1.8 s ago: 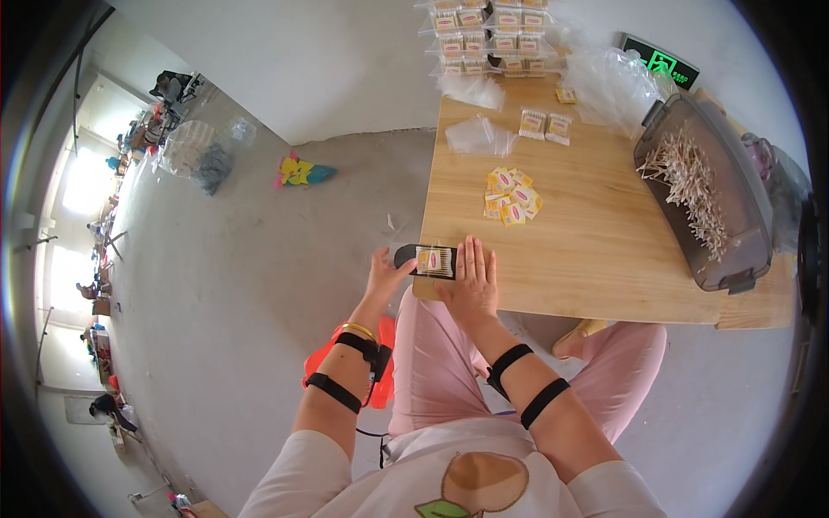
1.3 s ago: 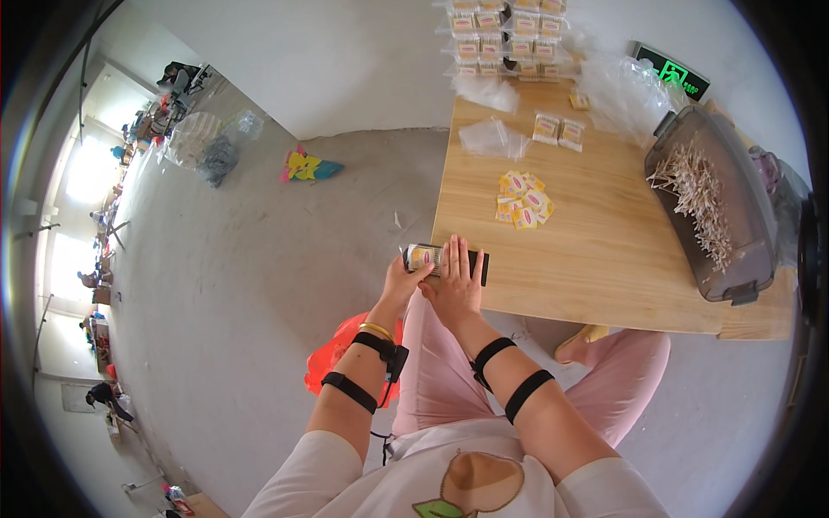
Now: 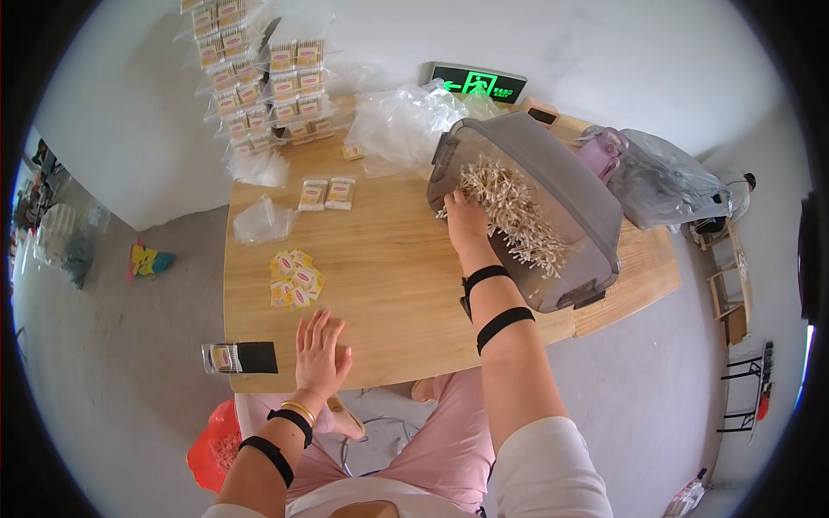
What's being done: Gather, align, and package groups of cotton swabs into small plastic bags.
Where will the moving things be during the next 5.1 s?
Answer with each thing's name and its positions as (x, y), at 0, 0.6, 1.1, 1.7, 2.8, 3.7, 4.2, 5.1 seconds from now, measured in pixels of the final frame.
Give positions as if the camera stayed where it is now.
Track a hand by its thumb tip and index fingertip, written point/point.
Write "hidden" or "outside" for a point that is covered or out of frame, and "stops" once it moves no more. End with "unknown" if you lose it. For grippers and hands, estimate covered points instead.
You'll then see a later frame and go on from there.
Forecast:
bunch of cotton swabs: (456, 205) (402, 288) (380, 307) (378, 309) (350, 328) (363, 331) stops
small bunch of a few cotton swabs: hidden hidden hidden hidden (419, 287) (401, 294) hidden hidden
left hand: (347, 350)/(342, 323) (347, 348)/(340, 322) (349, 343)/(331, 311) (357, 316)/(354, 311) (330, 340)/(325, 336) (368, 361)/(354, 320) (381, 349)/(366, 300) (375, 346)/(354, 300)
right hand: (455, 213)/(451, 200) (391, 294)/(389, 284) (406, 333)/(426, 295) (399, 316)/(399, 307) (389, 317)/(389, 316) (409, 298)/(411, 292) stops

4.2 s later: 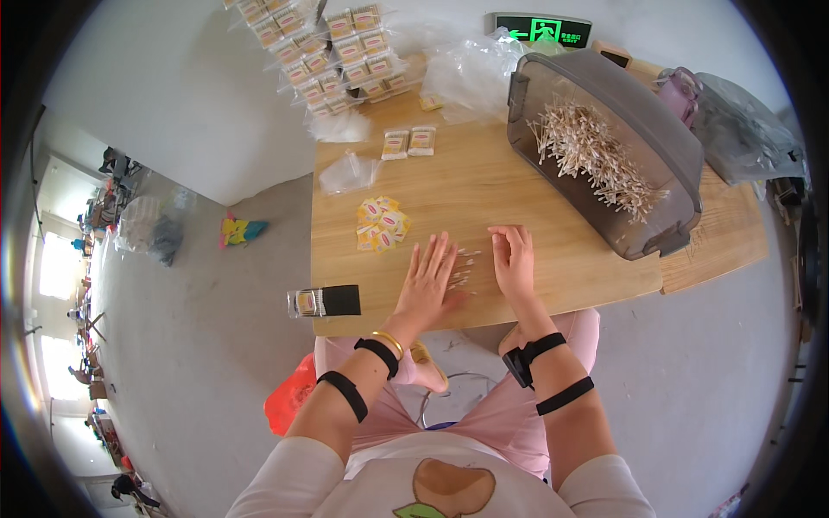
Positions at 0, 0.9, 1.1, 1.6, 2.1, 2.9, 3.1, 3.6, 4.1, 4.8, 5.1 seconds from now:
left hand: (466, 294)/(451, 243) (459, 291)/(439, 243) (467, 286)/(440, 242) (466, 304)/(442, 258) (464, 279)/(437, 227) (468, 301)/(451, 250) (466, 313)/(453, 261) (464, 314)/(455, 262) unknown

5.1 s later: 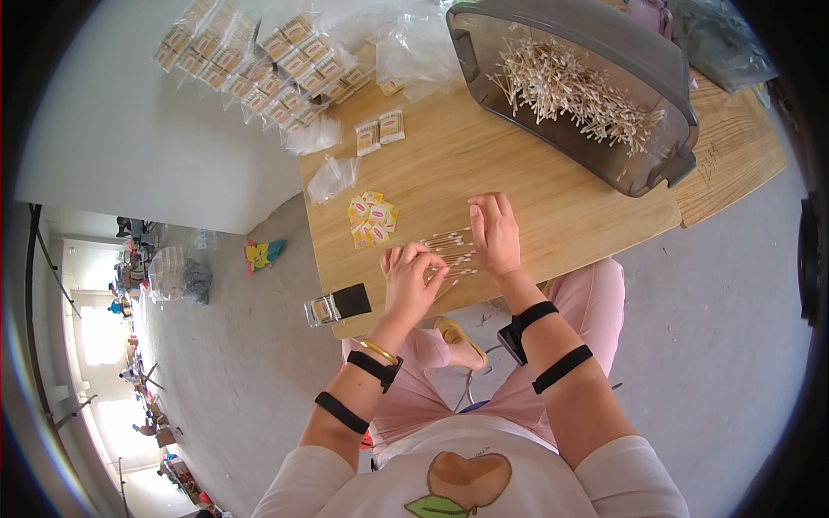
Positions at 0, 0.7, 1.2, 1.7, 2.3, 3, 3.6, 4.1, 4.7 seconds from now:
left hand: (445, 273)/(441, 270) (453, 286)/(450, 281) (451, 292)/(447, 287) (450, 290)/(444, 275) (449, 285)/(445, 269) (449, 278)/(447, 261) (449, 267)/(446, 249) (450, 263)/(445, 248) (442, 259)/(447, 253)

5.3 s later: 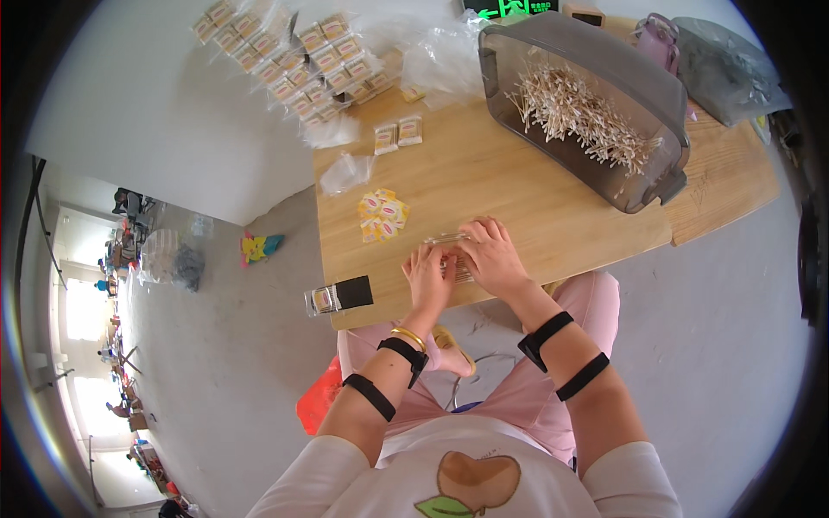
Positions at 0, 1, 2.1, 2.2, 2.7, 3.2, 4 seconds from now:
left hand: (451, 258)/(449, 254) (457, 292)/(425, 256) (457, 289)/(428, 255) (455, 289)/(427, 255) (456, 289)/(427, 255) (456, 288)/(427, 255) (468, 290)/(432, 254)
right hand: (466, 252)/(463, 245) (465, 294)/(462, 247) (478, 260)/(476, 242) (478, 254)/(479, 245) (476, 252)/(477, 250) (478, 242)/(479, 242) (456, 290)/(463, 248)

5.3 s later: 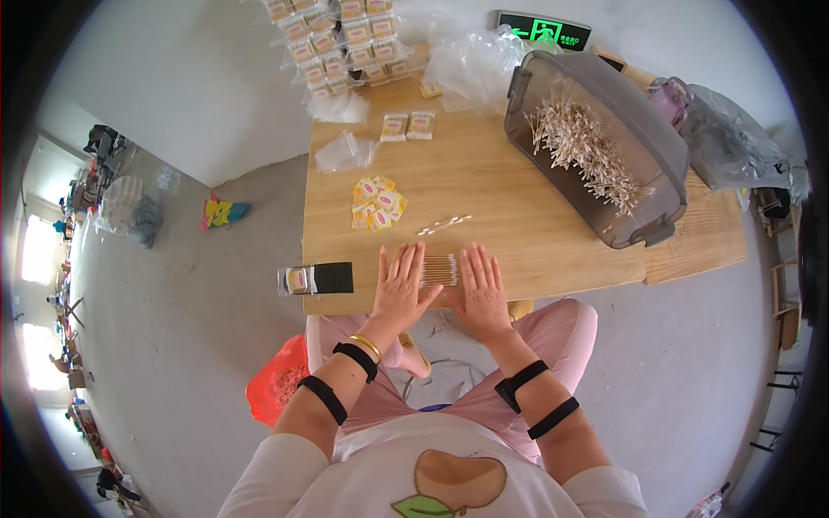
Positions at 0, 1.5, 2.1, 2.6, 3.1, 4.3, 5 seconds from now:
left hand: (443, 290)/(423, 246) (417, 307)/(414, 284) (417, 308)/(415, 280) (419, 308)/(413, 277) (423, 306)/(413, 271) (428, 277)/(415, 251) (430, 293)/(426, 264)
right hand: (452, 292)/(466, 251) (428, 290)/(444, 248) stops

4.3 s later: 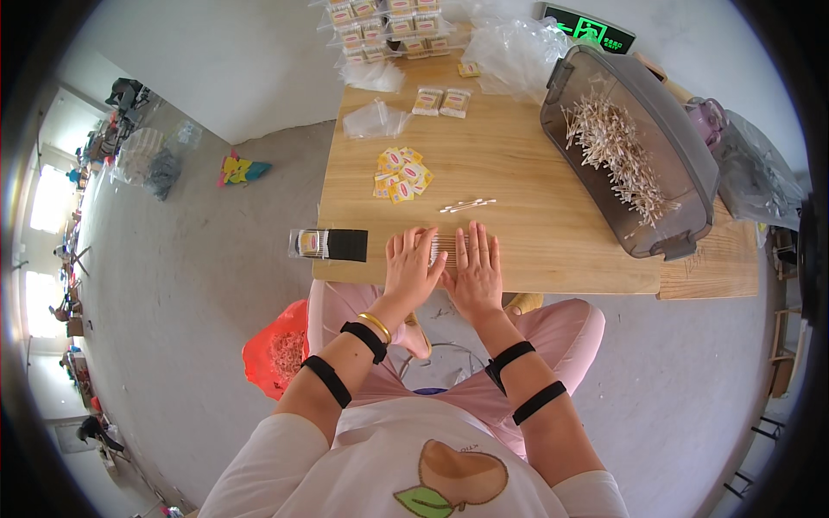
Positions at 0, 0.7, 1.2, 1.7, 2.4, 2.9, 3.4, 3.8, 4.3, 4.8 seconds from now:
single cotton swab: hidden hidden (448, 253) (444, 288) (272, 341) hidden hidden hidden hidden hidden
left hand: (444, 256)/(435, 227) (444, 272)/(444, 242) (440, 259)/(436, 250) (434, 285)/(428, 282) (269, 344)/(266, 345) (278, 371)/(275, 370) (265, 352)/(261, 353) (342, 260)/(341, 255) (448, 274)/(422, 230) (445, 280)/(423, 235)

